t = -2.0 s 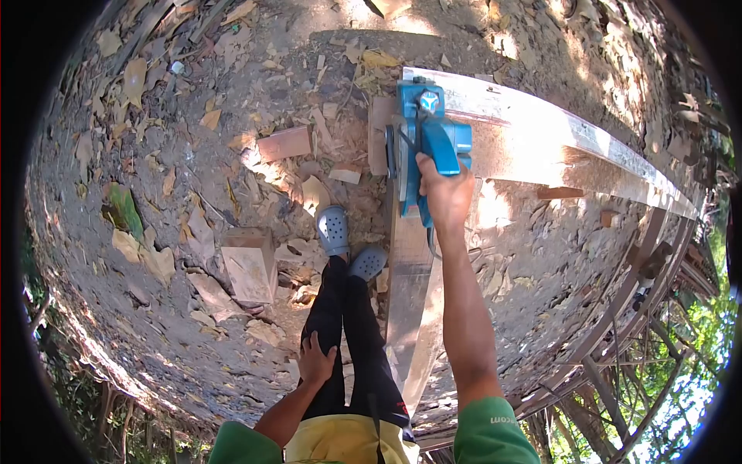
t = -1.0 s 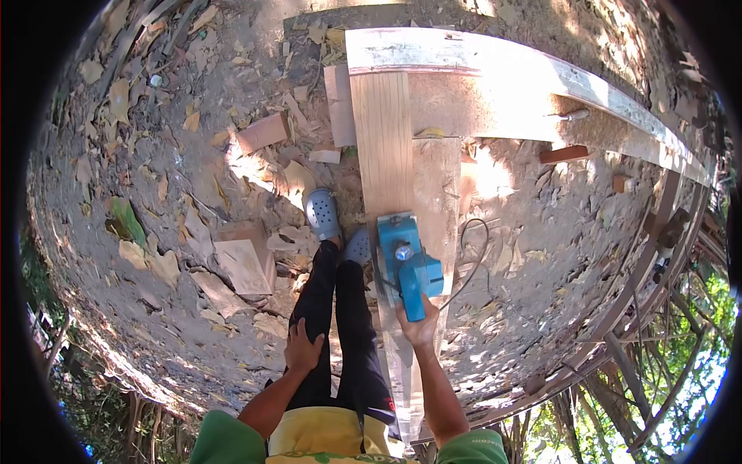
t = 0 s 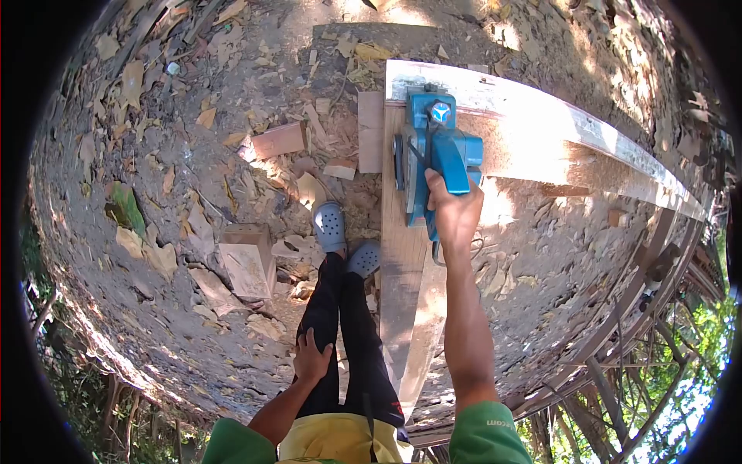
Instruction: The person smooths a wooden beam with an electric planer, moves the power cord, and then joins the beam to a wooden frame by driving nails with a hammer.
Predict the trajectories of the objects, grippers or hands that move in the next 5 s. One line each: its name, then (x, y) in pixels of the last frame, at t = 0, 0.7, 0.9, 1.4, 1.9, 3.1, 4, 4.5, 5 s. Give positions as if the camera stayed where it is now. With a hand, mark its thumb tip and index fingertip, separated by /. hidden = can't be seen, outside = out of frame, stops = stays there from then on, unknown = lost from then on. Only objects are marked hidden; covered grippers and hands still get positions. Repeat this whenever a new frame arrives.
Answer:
blue electric planer: (436, 153) (435, 149) (409, 263) (402, 254) (408, 189) (415, 99) (427, 215) (433, 142) (434, 96)
black power cord: (438, 258) (436, 259) (475, 274) (472, 278) (464, 262) (421, 228) (486, 255) (435, 247) (441, 215)
right hand: (432, 171)/(436, 187) (431, 159)/(430, 170) (396, 304)/(404, 298) (391, 294)/(397, 290) (396, 227)/(404, 232) (411, 103)/(411, 119) (416, 255)/(422, 258) (427, 165)/(433, 176) (434, 96)/(436, 115)

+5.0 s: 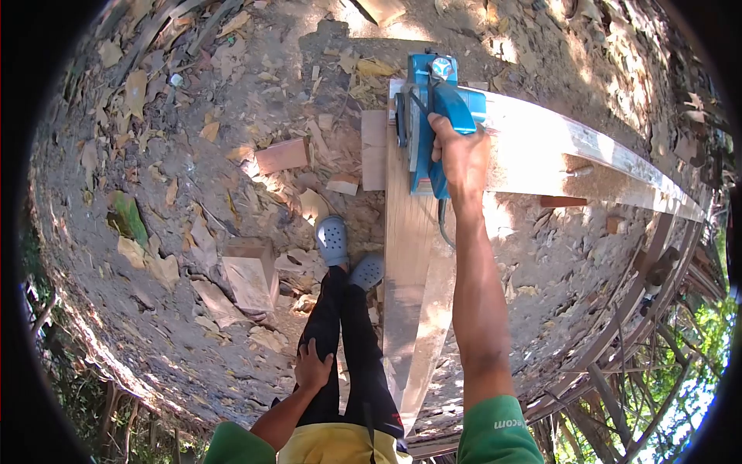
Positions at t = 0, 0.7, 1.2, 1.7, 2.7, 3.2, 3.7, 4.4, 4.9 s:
blue electric planer: (437, 118) (394, 305) (407, 193) (411, 108) (483, 415) hidden outside outside outside
black power cord: (444, 233) (469, 296) (470, 271) (431, 229) (476, 359) (444, 437) outside outside (573, 413)
left hand: (331, 356)/(310, 339) (329, 359)/(310, 342) (329, 358)/(309, 340) (328, 357)/(309, 339) (435, 178)/(430, 123) (225, 349)/(221, 332) outside/(426, 456) (457, 447)/(458, 442) (605, 396)/(607, 391)
right hand: (437, 118)/(439, 137) (387, 334)/(395, 331) (401, 220)/(408, 227) (405, 106)/(407, 129) (408, 366)/(421, 356) outside outside outside outside

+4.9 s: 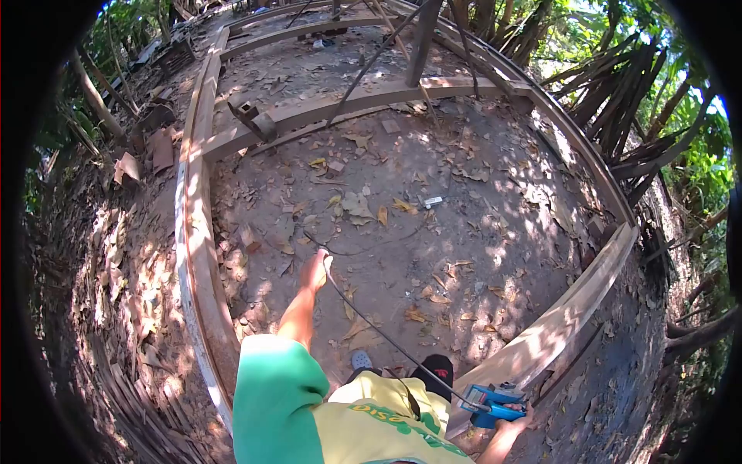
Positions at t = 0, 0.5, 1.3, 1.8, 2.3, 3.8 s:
blue electric planer: (489, 407) (435, 235) (372, 56) (376, 65) (373, 83) (233, 33)
black power cord: (369, 325) (349, 249) (319, 144) (350, 138) (362, 138) (284, 136)
left hand: (332, 258)/(326, 256) (309, 190)/(310, 200) (302, 94)/(301, 97) (317, 154)/(306, 154) (346, 163)/(343, 164) (171, 62)/(162, 64)
right hand: (531, 403)/(523, 409) (487, 289)/(483, 293) (431, 107)/(428, 109) (392, 126)/(393, 127) (388, 130)/(392, 131) (305, 131)/(307, 135)

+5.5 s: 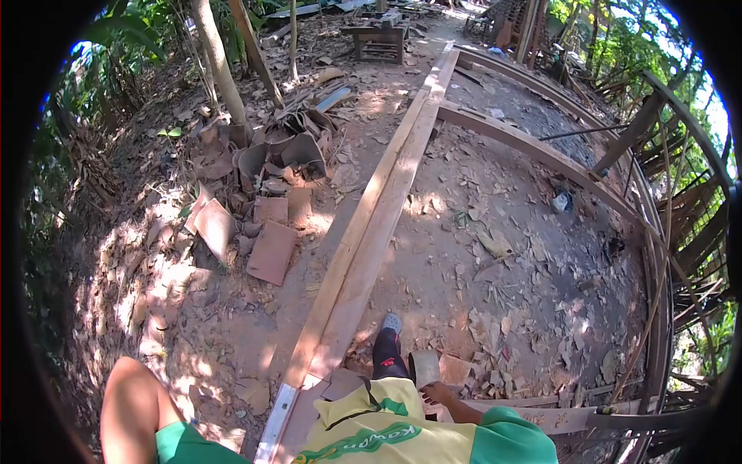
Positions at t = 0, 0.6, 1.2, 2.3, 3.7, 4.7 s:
claw hammer: (457, 111) (457, 111) (457, 111) (457, 111) (463, 113) (537, 143)
right hand: (424, 390)/(423, 394) (486, 264)/(482, 270) (505, 211)/(502, 217) (519, 115)/(517, 117) (532, 134)/(530, 138) (538, 133)/(537, 136)

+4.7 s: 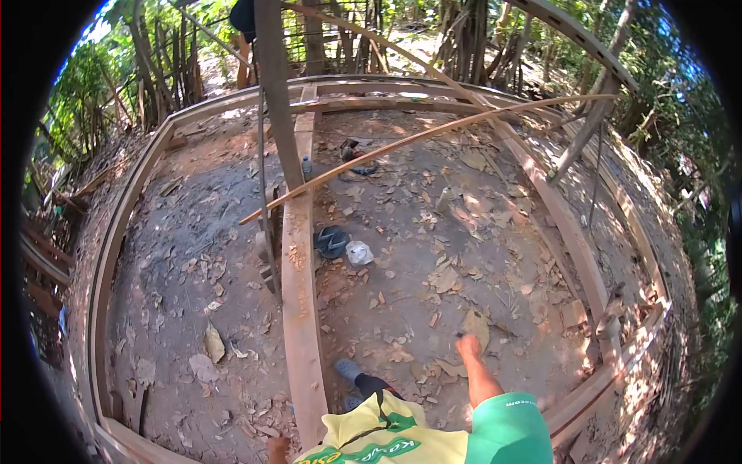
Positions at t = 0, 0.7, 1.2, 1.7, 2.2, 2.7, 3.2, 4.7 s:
claw hammer: (463, 338) (491, 349) (508, 356) (483, 435) (566, 378) (584, 360) (601, 330) (634, 258)
left hand: (291, 435)/(294, 440) (358, 359)/(355, 367) (424, 317)/(420, 322) (490, 298)/(487, 302) (529, 281)/(524, 285) (570, 267)/(566, 269) (574, 258)/(571, 258) (630, 201)/(628, 204)
right hand: (458, 343)/(461, 343) (459, 398)/(459, 403) (503, 356)/(500, 361) (489, 433)/(486, 434) (566, 374)/(561, 379) (586, 355)/(582, 360) (600, 327)/(601, 327) (635, 256)/(635, 258)

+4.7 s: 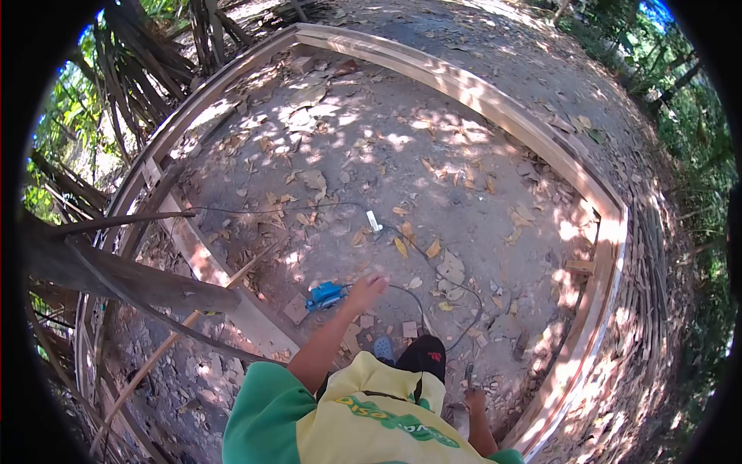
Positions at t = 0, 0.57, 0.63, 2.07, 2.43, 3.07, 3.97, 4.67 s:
claw hammer: (470, 382) (461, 234) (452, 196) (334, 34) (314, 18) (319, 27) (308, 30) (310, 30)
left hand: (385, 281)/(384, 287) (323, 264)/(326, 270) (325, 235)/(327, 242) (284, 73)/(285, 77) (276, 61)/(276, 64) (278, 38)/(276, 40) (293, 28)/(293, 29) (292, 29)/(292, 30)
right hand: (465, 391)/(465, 396) (462, 240)/(466, 244) (455, 205)/(458, 208) (332, 35)/(335, 36) (310, 18)/(314, 20) (316, 27)/(320, 29) (309, 28)/(312, 30) (310, 28)/(313, 29)

